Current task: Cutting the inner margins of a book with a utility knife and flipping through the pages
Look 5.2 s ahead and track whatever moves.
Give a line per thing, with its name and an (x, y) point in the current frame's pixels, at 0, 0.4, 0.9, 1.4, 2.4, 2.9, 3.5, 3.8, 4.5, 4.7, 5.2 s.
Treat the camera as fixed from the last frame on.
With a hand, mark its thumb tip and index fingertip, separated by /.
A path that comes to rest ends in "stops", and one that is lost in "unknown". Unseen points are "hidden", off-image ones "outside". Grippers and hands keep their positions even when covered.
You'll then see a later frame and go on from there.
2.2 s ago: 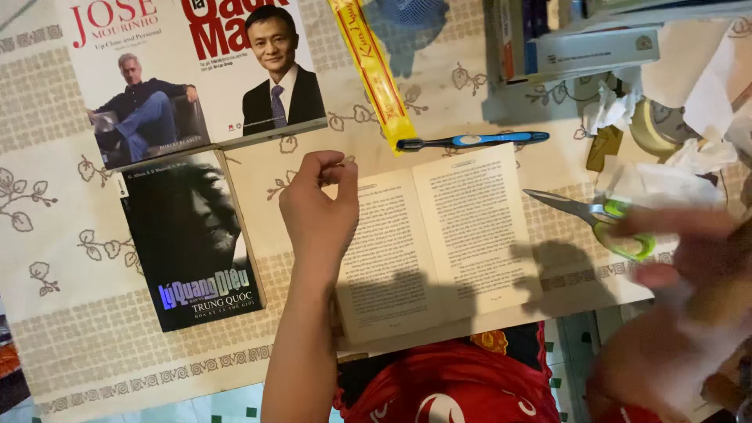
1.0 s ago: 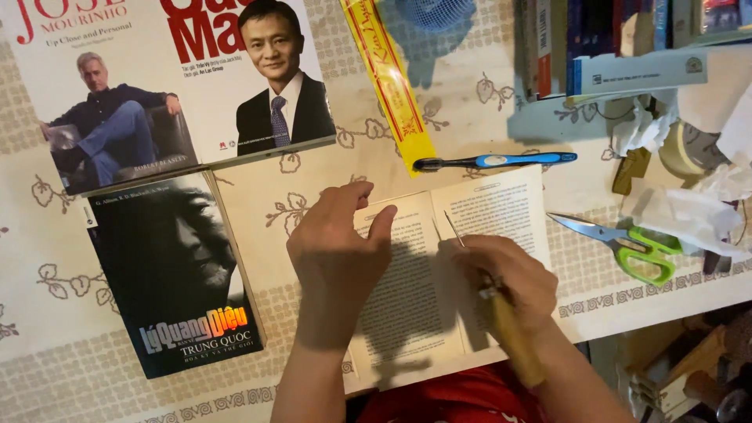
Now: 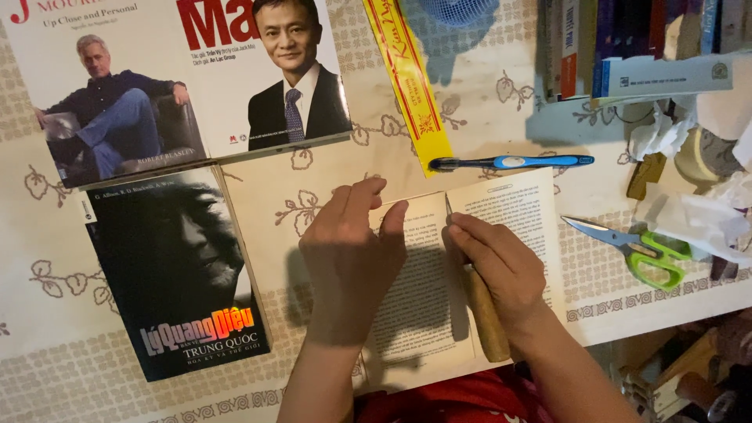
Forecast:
wooden-handled utility knife: (475, 282) (478, 292) (477, 302) (480, 322) (484, 294) (480, 288) (471, 292) (469, 290) (468, 289) (475, 284) (477, 292)
right hand: (469, 246)/(454, 230) (460, 249)/(458, 241) (466, 259)/(463, 251) (475, 285)/(463, 262) (474, 257)/(461, 250) (459, 240)/(457, 236) (464, 250)/(455, 232) (460, 249)/(449, 233) (463, 273)/(456, 255) (465, 258)/(460, 247) (457, 253)/(457, 248)

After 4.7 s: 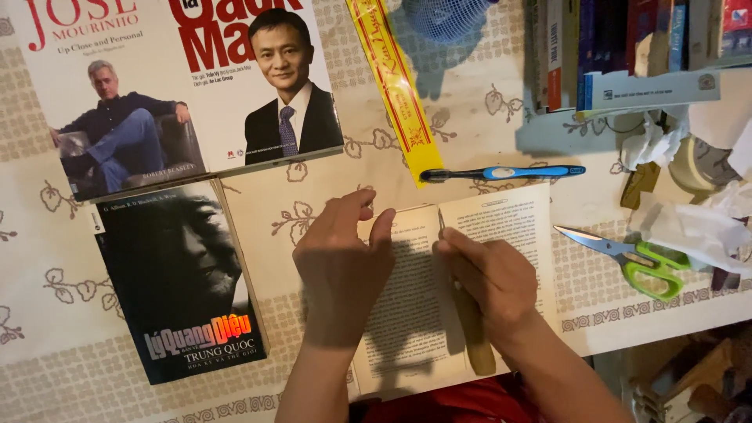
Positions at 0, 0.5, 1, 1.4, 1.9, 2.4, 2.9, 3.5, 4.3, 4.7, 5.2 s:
wooden-handled utility knife: (464, 295) (464, 303) (462, 300) (459, 309) (465, 299) (464, 305) (460, 304) (488, 314) (526, 292) (514, 165) (459, 145)
right hand: (454, 269)/(449, 258) (444, 265)/(444, 259) (454, 265)/(448, 245) (457, 275)/(450, 256) (456, 275)/(444, 241) (450, 287)/(449, 242) (441, 251)/(440, 272) (459, 293)/(445, 257) (459, 266)/(467, 252) (466, 205)/(479, 202) (435, 203)/(446, 196)

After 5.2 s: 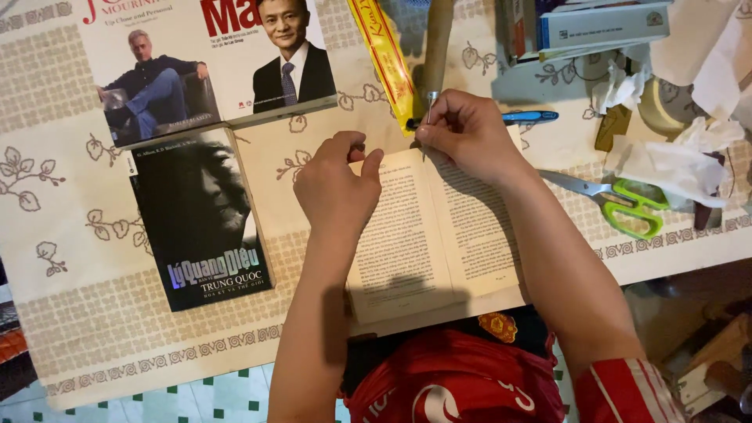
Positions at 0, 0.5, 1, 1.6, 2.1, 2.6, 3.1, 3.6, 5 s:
wooden-handled utility knife: (434, 80) (429, 83) (420, 88) (452, 69) (450, 68) (453, 76) (439, 80) (438, 77) (447, 71)
left hand: (377, 158)/(361, 142) (378, 157)/(364, 140) (378, 157)/(362, 141) (430, 176)/(422, 142) (428, 177)/(429, 147) (421, 173)/(416, 149) (405, 160)/(412, 149) (406, 159)/(411, 148) (404, 151)/(409, 144)
right hand: (417, 136)/(426, 129) (419, 137)/(426, 133) (419, 145)/(424, 143) (435, 117)/(442, 121) (434, 118)/(443, 119) (428, 131)/(438, 123) (423, 132)/(429, 125) (420, 131)/(428, 128) (414, 121)/(427, 118)

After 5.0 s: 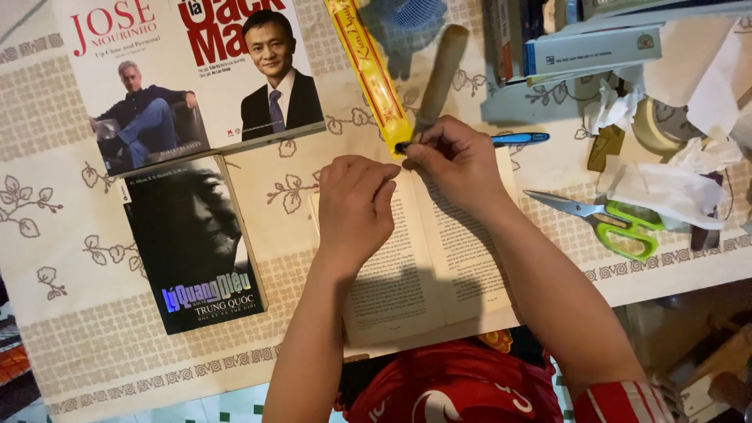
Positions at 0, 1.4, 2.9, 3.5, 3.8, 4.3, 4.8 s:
wooden-handled utility knife: (434, 101) (417, 132) (419, 124) (430, 117) (410, 140) (423, 117) (418, 138)
right hand: (401, 150)/(415, 146) (402, 190)/(416, 184) (403, 172)/(416, 173) (407, 166)/(418, 167) (402, 191)/(415, 187) (411, 164)/(420, 163) (401, 190)/(417, 188)

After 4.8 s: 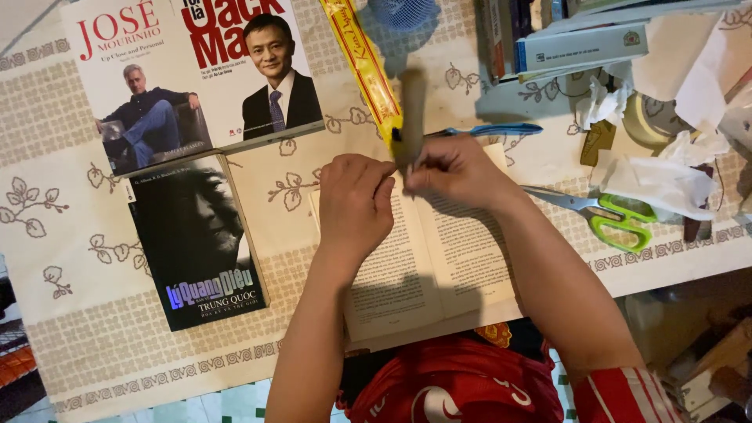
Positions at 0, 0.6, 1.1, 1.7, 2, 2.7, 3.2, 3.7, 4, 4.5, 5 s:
wooden-handled utility knife: (412, 134) (539, 235) (493, 316) (464, 361) (466, 376) (480, 403) (461, 380) (463, 393) (467, 397) (461, 379) (452, 354)
right hand: (397, 185)/(412, 183) (461, 241)/(475, 237) (450, 283)/(449, 282) (441, 326)/(443, 315) (454, 337)/(452, 330) (454, 349)/(456, 359) (447, 340)/(450, 336) (445, 349)/(452, 349) (454, 353)/(456, 352) (452, 344)/(443, 325) (443, 320)/(440, 308)

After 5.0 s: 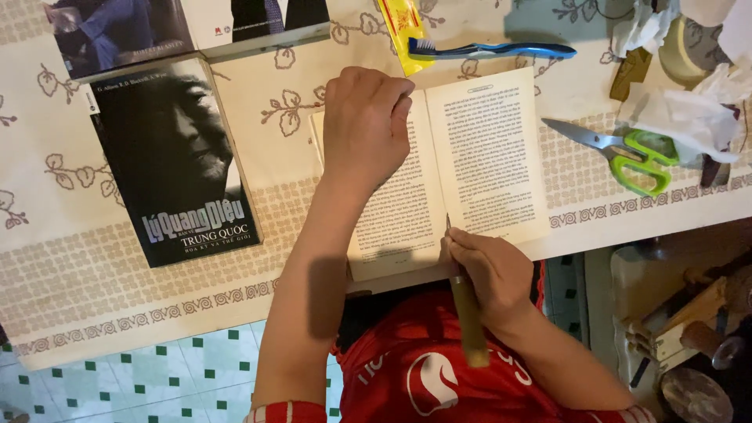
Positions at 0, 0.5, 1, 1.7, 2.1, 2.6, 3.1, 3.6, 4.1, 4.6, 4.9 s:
wooden-handled utility knife: (464, 291) (500, 341) (467, 291) (472, 308) (478, 321) (482, 285) (456, 250) (462, 272) (476, 295) (490, 316) (485, 283)
right hand: (456, 257)/(453, 244) (486, 297)/(485, 286) (460, 244)/(454, 243) (454, 259)/(466, 293) (472, 288)/(462, 275) (453, 250)/(467, 237) (442, 207)/(444, 208) (443, 231)/(452, 232) (452, 251)/(457, 250) (459, 262)/(467, 274) (457, 235)/(458, 238)

